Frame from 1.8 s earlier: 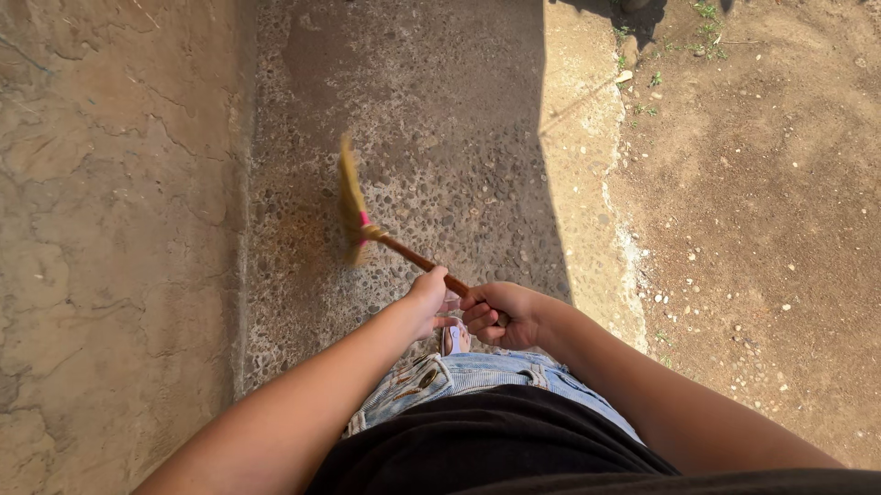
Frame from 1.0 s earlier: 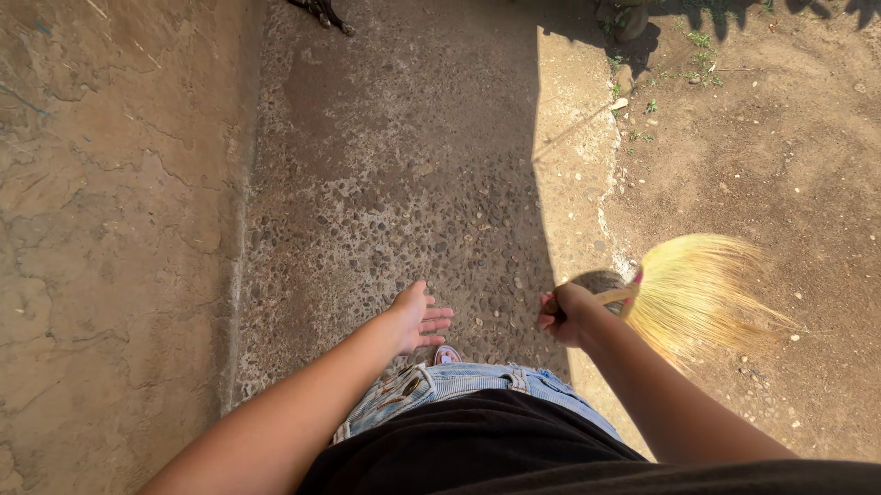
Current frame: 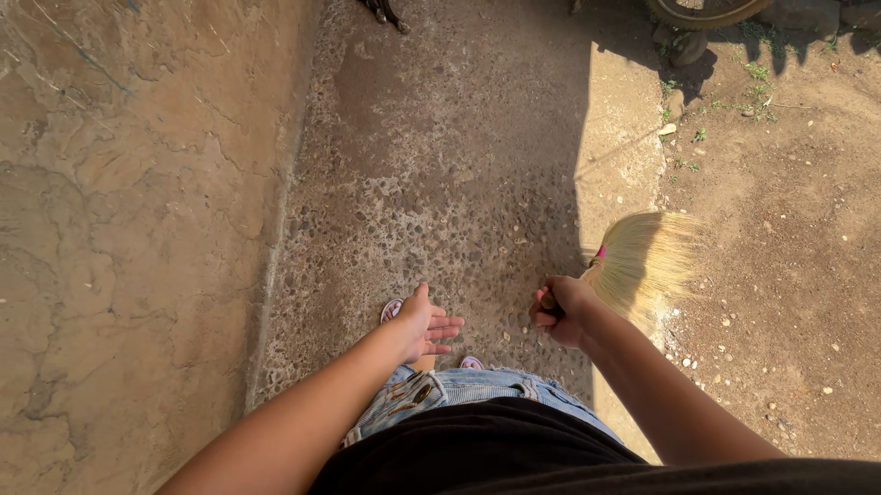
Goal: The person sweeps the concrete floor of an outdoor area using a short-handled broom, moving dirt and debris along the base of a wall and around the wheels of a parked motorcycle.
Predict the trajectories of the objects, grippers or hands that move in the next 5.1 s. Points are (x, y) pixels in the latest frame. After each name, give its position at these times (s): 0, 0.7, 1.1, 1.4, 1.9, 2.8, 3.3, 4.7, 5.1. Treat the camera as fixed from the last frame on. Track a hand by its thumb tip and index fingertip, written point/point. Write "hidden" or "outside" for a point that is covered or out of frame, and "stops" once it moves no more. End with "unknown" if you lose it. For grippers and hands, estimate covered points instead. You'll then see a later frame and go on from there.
short-handled straw broom: (606, 263) (395, 243) (519, 200) (330, 249) (566, 248) (584, 268) (367, 230) (501, 280) (515, 232)
left hand: (423, 283)/(442, 314) (405, 273)/(412, 286) (404, 268)/(409, 279) (406, 261)/(431, 284) (417, 279)/(433, 300) (443, 268)/(449, 277) (439, 272)/(452, 282) (420, 275)/(430, 285) (408, 273)/(426, 288)
right hand: (544, 285)/(549, 288) (465, 269)/(477, 270) (476, 261)/(480, 261) (425, 286)/(439, 286) (508, 260)/(505, 257) (568, 272)/(561, 271) (471, 282)/(480, 288) (546, 285)/(527, 288) (508, 261)/(502, 244)

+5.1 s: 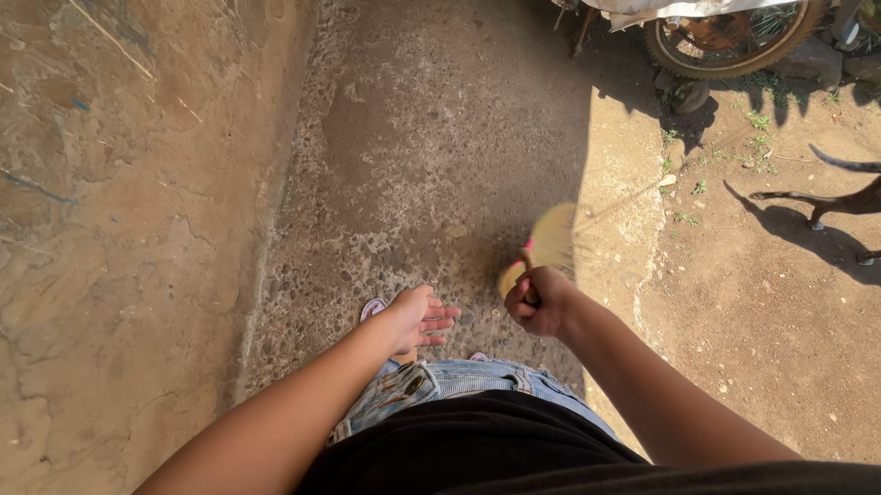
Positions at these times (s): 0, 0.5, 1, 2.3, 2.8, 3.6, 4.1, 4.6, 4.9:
short-handled straw broom: (534, 252) (345, 274) (524, 213) (360, 215) (607, 269) (500, 267) (596, 251) (380, 234) (567, 260)
left hand: (428, 289)/(443, 305) (412, 276)/(427, 291) (404, 272)/(415, 287) (423, 247)/(427, 263) (422, 250)/(424, 268) (434, 270)/(441, 277) (438, 268)/(444, 274) (433, 255)/(444, 262) (432, 253)/(441, 259)
right hand: (526, 280)/(522, 263) (437, 280)/(449, 279) (476, 257)/(479, 252) (469, 248)/(485, 249) (586, 277)/(587, 281) (562, 291)/(541, 290) (541, 272)/(544, 274) (500, 243)/(489, 247) (582, 221)/(580, 219)

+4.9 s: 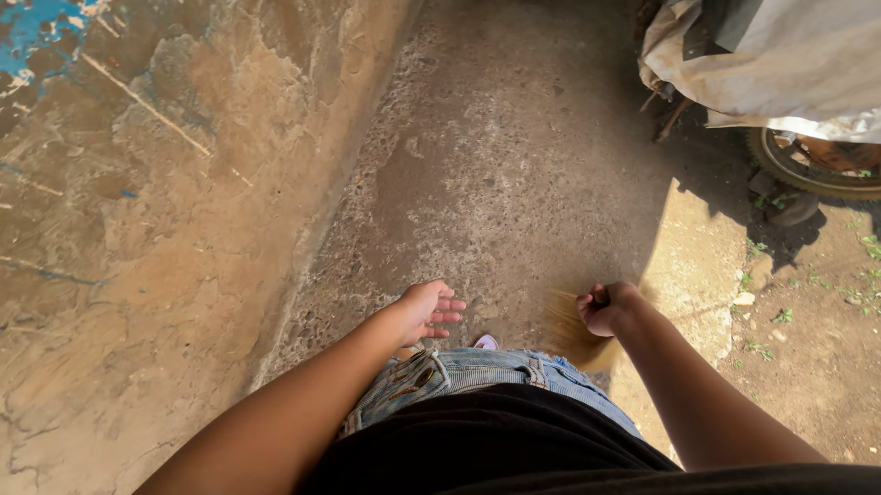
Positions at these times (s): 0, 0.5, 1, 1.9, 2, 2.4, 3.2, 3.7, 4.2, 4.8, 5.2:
short-handled straw broom: (581, 327) (501, 218) (353, 360) (493, 230) (441, 278) (432, 309) (389, 355) (569, 244) (462, 234) (605, 293) (520, 248)
left hand: (446, 289)/(454, 296) (449, 297)/(457, 302) (413, 322)/(421, 328) (436, 326)/(442, 330) (437, 322)/(443, 326) (445, 324)/(447, 325) (448, 313)/(465, 314) (448, 312)/(451, 318) (451, 290)/(457, 296) (448, 289)/(461, 305) (452, 279)/(464, 294)
right hand: (604, 292)/(603, 289) (551, 287)/(555, 296) (451, 363)/(466, 367) (501, 286)/(504, 284) (491, 309)/(497, 305) (499, 290)/(489, 300) (479, 304)/(500, 292) (586, 254)/(582, 255) (494, 261)/(505, 261) (614, 284)/(612, 284) (526, 256)/(527, 262)

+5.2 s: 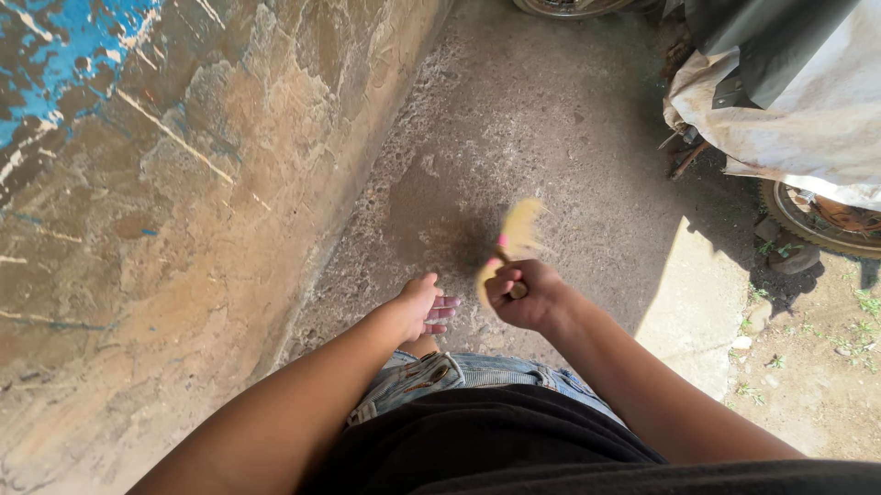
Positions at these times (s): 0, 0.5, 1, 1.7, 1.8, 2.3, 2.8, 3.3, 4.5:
short-handled straw broom: (504, 252) (439, 253) (571, 258) (486, 246) (568, 276) (485, 211) (586, 294) (565, 246) (463, 182)
left hand: (433, 275)/(444, 292) (437, 275)/(449, 290) (435, 277)/(448, 290) (446, 257)/(467, 276) (449, 256)/(470, 275) (457, 249)/(476, 268) (456, 256)/(472, 276) (466, 242)/(482, 262) (453, 229)/(476, 253)
right hand: (509, 260)/(509, 266) (512, 269)/(487, 274) (531, 269)/(522, 276) (540, 266)/(530, 268) (579, 278)/(567, 276) (524, 241)/(531, 239) (631, 291)/(603, 275) (580, 252)/(580, 245) (514, 220)/(528, 219)

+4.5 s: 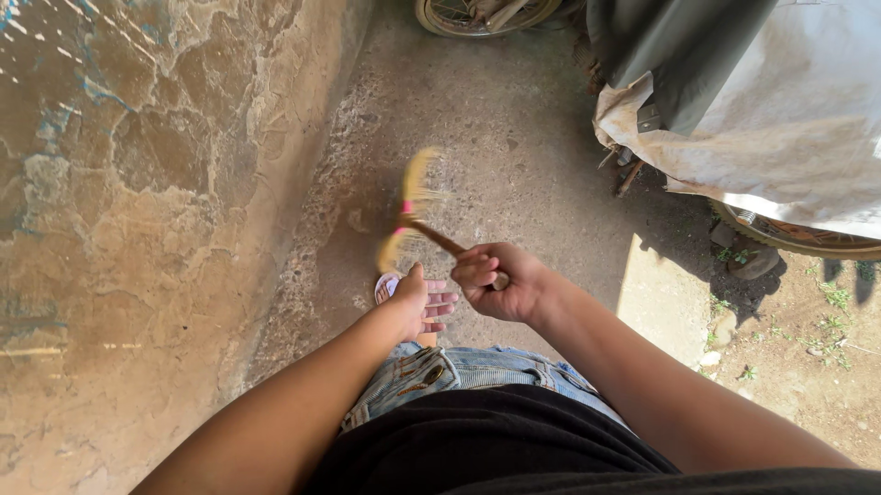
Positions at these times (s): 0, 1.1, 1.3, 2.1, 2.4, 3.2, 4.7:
short-handled straw broom: (414, 223) (402, 182) (363, 198) (474, 186) (420, 207) (445, 180) (339, 166)
left hand: (418, 266)/(447, 286) (412, 236)/(440, 261) (412, 234)/(439, 262) (419, 233)/(441, 262) (424, 230)/(447, 261) (425, 213)/(448, 243) (400, 210)/(404, 244)
right hand: (472, 255)/(484, 254) (465, 224)/(478, 226) (458, 259)/(471, 263) (499, 234)/(505, 236) (518, 246)/(524, 248) (482, 232)/(488, 235) (424, 241)/(442, 249)

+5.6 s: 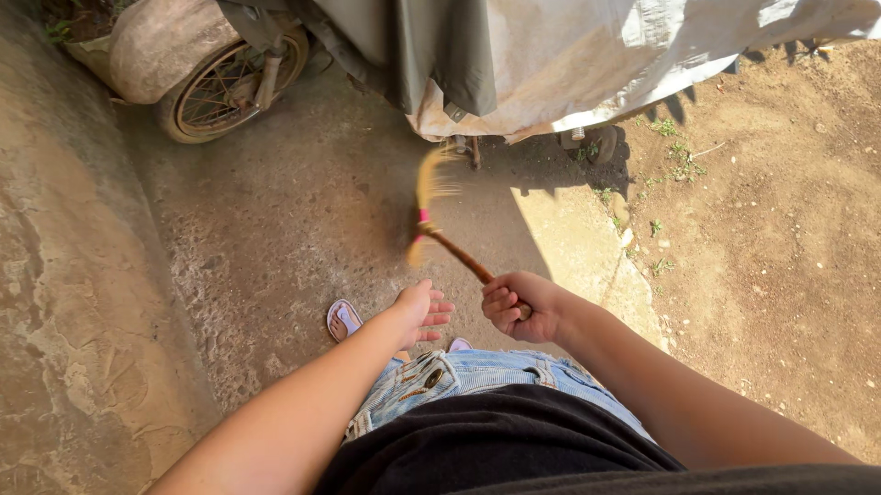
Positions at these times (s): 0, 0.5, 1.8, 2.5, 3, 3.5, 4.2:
short-handled straw broom: (431, 230) (595, 308) (586, 254) (396, 162) (549, 217) (498, 190) (692, 246)
left hand: (427, 283)/(443, 296) (441, 299)/(447, 304) (428, 263)/(432, 277) (412, 226)/(417, 239) (417, 223)/(422, 238) (475, 226)/(484, 249) (465, 260)/(480, 281)
right hand: (490, 285)/(504, 284) (618, 309)/(617, 307) (558, 264)/(550, 257) (455, 174)/(458, 175) (572, 226)/(566, 227) (547, 237)/(562, 239) (620, 261)/(626, 257)

